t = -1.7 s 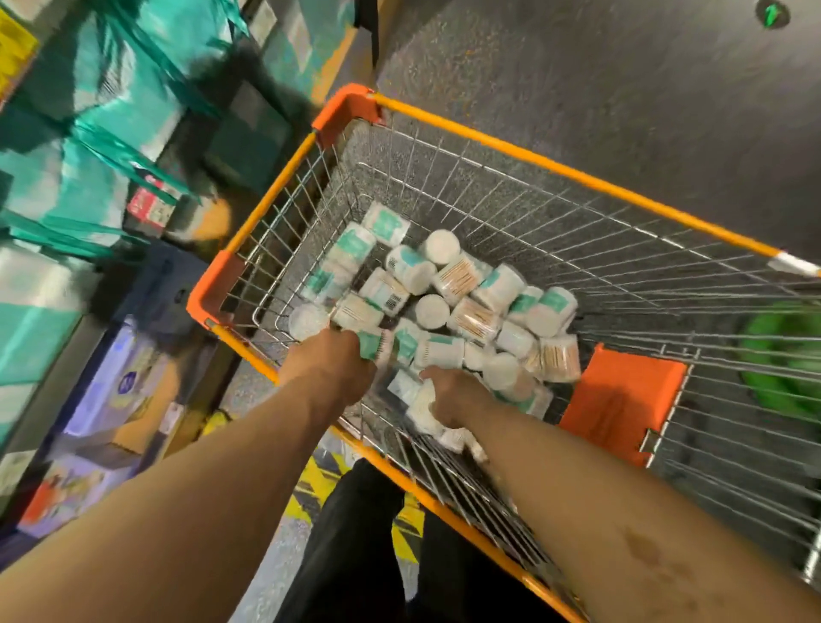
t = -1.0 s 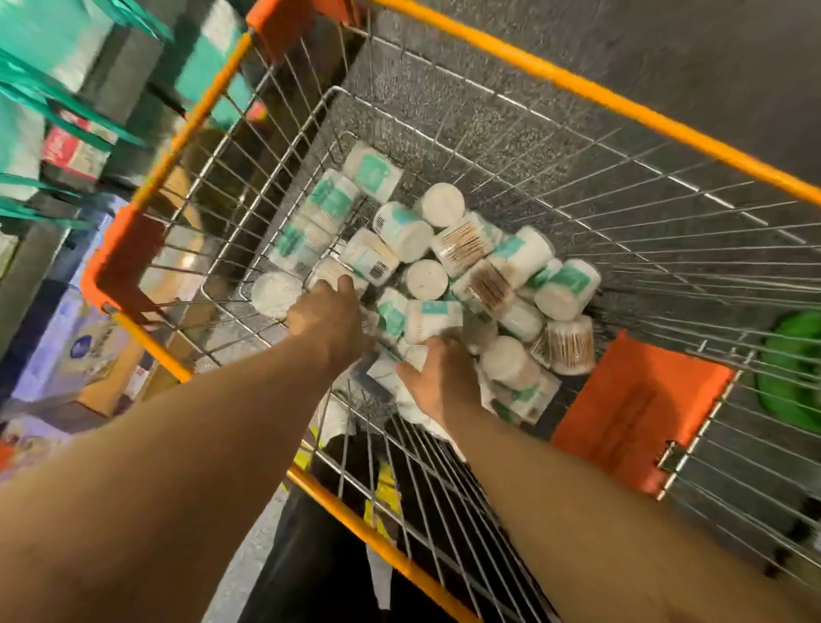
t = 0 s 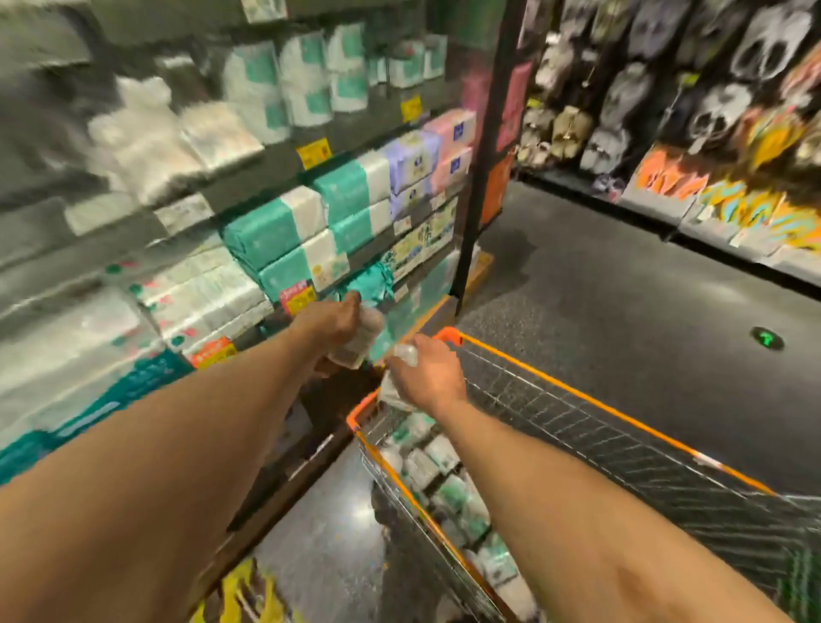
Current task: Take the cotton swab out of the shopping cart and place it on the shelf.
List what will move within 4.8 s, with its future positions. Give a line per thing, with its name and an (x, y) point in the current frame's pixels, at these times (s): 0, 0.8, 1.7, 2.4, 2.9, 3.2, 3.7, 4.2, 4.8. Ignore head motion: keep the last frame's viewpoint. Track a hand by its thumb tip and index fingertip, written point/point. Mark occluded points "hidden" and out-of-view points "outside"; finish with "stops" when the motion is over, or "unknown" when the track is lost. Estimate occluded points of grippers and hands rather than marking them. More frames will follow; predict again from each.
cotton swab jar: (359, 337) outside outside outside outside outside outside outside outside
cotton swab jar: (400, 372) outside outside outside outside outside outside outside outside
left hand: (350, 291)/(345, 323) outside outside outside outside outside outside outside outside
right hand: (388, 356)/(399, 357) outside outside outside outside outside outside outside outside

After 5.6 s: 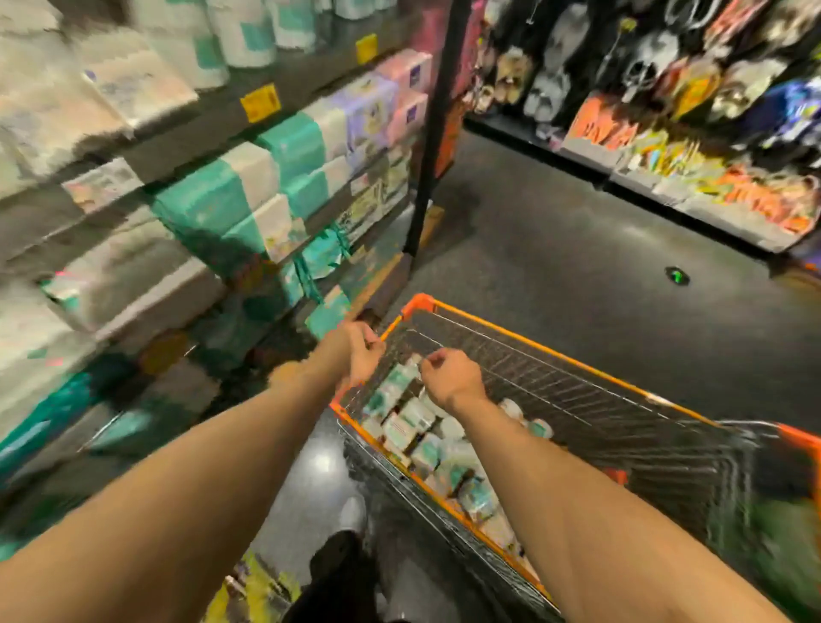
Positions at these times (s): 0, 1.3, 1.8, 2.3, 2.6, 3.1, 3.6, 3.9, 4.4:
cotton swab jar: hidden (410, 430) (420, 423) (398, 341) (306, 301) outside outside outside outside
cotton swab jar: hidden (446, 447) (455, 436) (445, 367) (386, 310) outside outside outside outside
left hand: (380, 346)/(376, 353) (397, 418)/(407, 409) (408, 429)/(409, 405) (422, 356)/(382, 337) (309, 273)/(300, 282) outside outside outside outside
right hand: (425, 360)/(421, 370) (436, 453)/(460, 454) (446, 433)/(460, 457) (459, 343)/(447, 373) (365, 285)/(392, 309) outside/(56, 174) outside outside outside

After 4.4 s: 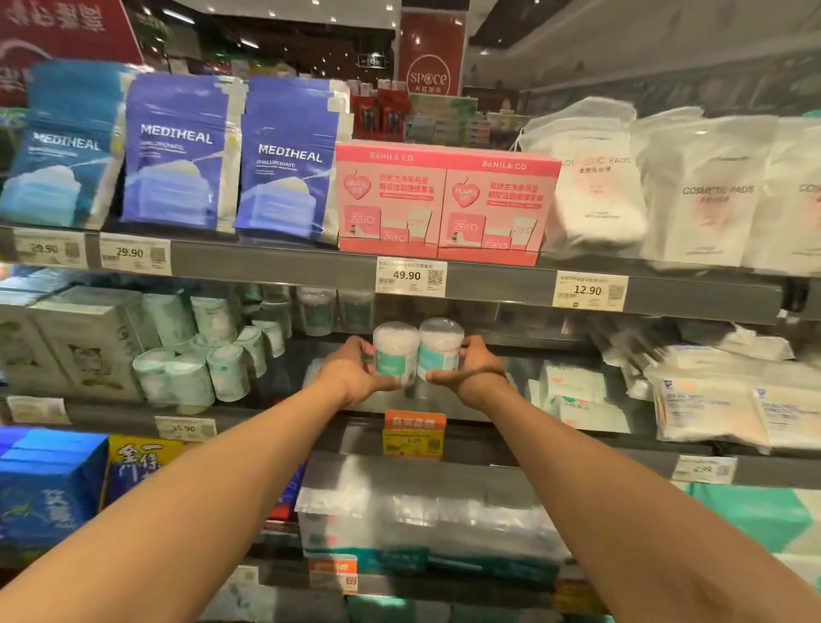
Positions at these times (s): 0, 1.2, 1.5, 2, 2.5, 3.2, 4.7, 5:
cotton swab jar: (395, 353) (395, 319) stops
cotton swab jar: (439, 349) (431, 319) stops
cotton swab jar: outside outside outside outside outside outside outside (748, 485)
left hand: (399, 385)/(371, 361) (401, 323)/(372, 340) (419, 325)/(406, 342) (658, 447)/(642, 463) outside outside outside (775, 457)/(705, 412)
right hand: (425, 381)/(453, 349) (430, 326)/(448, 335) (454, 337)/(459, 344) (758, 521)/(747, 535) outside outside outside outside

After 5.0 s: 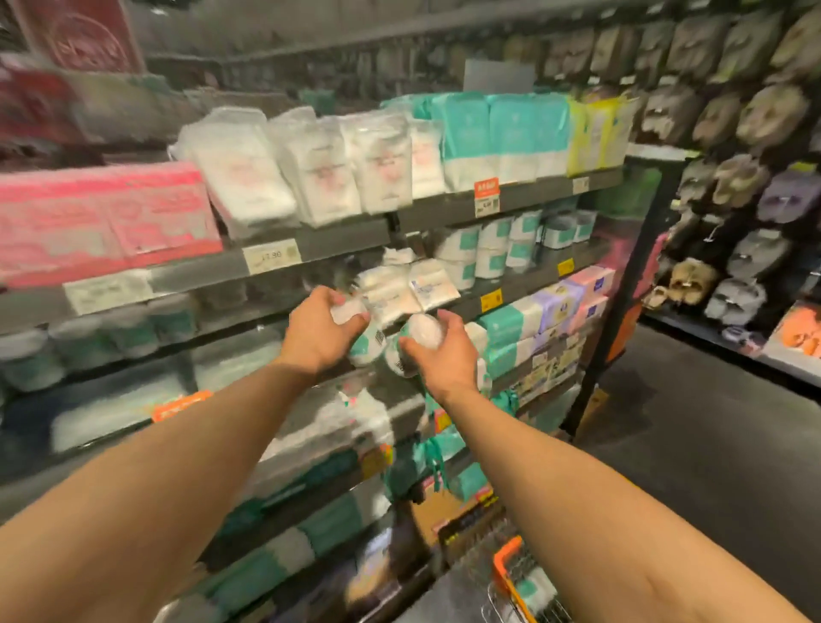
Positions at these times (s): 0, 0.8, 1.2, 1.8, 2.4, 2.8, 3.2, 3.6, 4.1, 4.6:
cotton swab jar: (358, 331) (236, 324) (229, 327) (215, 311) (209, 311) stops
cotton swab jar: (414, 343) (285, 306) (280, 309) (252, 300) (246, 300) stops
left hand: (368, 312)/(342, 304) (254, 332)/(227, 315) (248, 353)/(222, 342) (237, 325)/(212, 342) (213, 323)/(201, 342) (270, 308)/(271, 313) (429, 380)/(428, 388) (559, 519)/(556, 525) (546, 606)/(524, 587) outside/(527, 597)
right hand: (401, 339)/(433, 315) (291, 329)/(285, 299) (274, 336)/(297, 310) (244, 320)/(264, 310) (247, 316)/(265, 307) (313, 305)/(316, 302) (469, 392)/(471, 398) (591, 538)/(588, 549) outside outside

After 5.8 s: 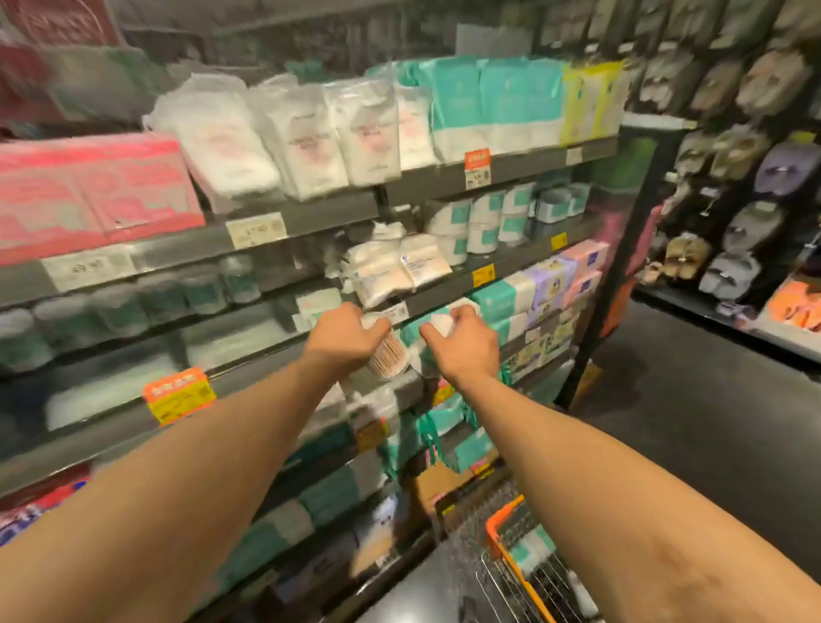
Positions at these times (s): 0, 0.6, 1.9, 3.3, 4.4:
cotton swab jar: (385, 347) (257, 313) (265, 287) (271, 267) (271, 267)
cotton swab jar: (432, 337) (304, 288) (298, 272) (302, 259) (302, 259)
left hand: (388, 316)/(363, 329) (257, 296)/(236, 293) (280, 305)/(255, 302) (267, 283)/(251, 301) (478, 369)/(474, 379)
right hand: (423, 323)/(450, 317) (290, 275)/(316, 268) (300, 293)/(318, 287) (309, 279)/(313, 283) (510, 375)/(513, 400)

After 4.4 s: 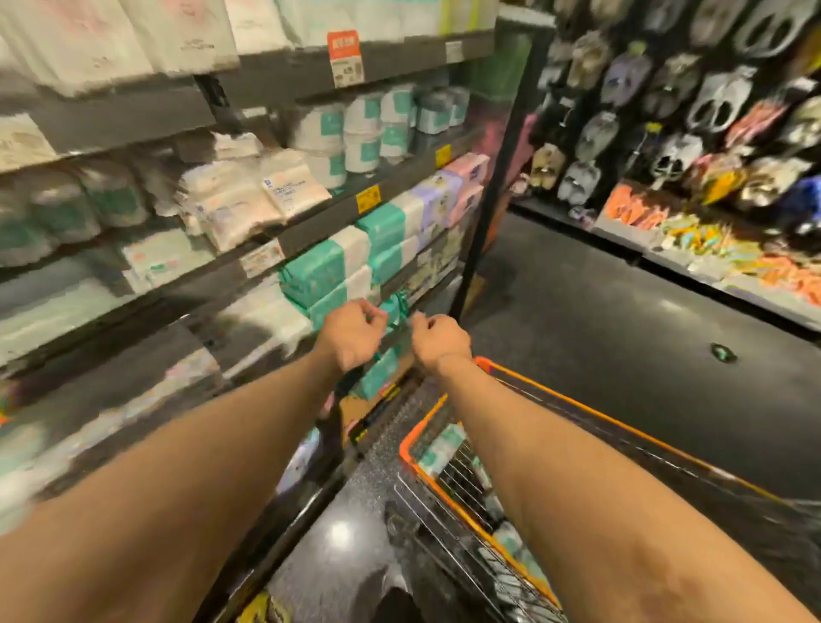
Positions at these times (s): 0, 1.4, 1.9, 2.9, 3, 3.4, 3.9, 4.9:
cotton swab jar: hidden (444, 460) (446, 458) (467, 441) (461, 425) (399, 362) (104, 331) outside
cotton swab jar: hidden (507, 530) (493, 512) (506, 470) (503, 455) (445, 386) (229, 319) outside
left hand: (383, 313)/(380, 325) (501, 554)/(482, 535) (458, 474)/(443, 447) (491, 448)/(456, 431) (489, 425)/(449, 421) (412, 325)/(378, 354) (110, 313)/(14, 317) outside
right hand: (417, 314)/(422, 338) (504, 523)/(507, 540) (491, 500)/(507, 519) (498, 450)/(519, 471) (496, 436)/(517, 454) (442, 365)/(463, 365) (197, 302)/(255, 268) outside

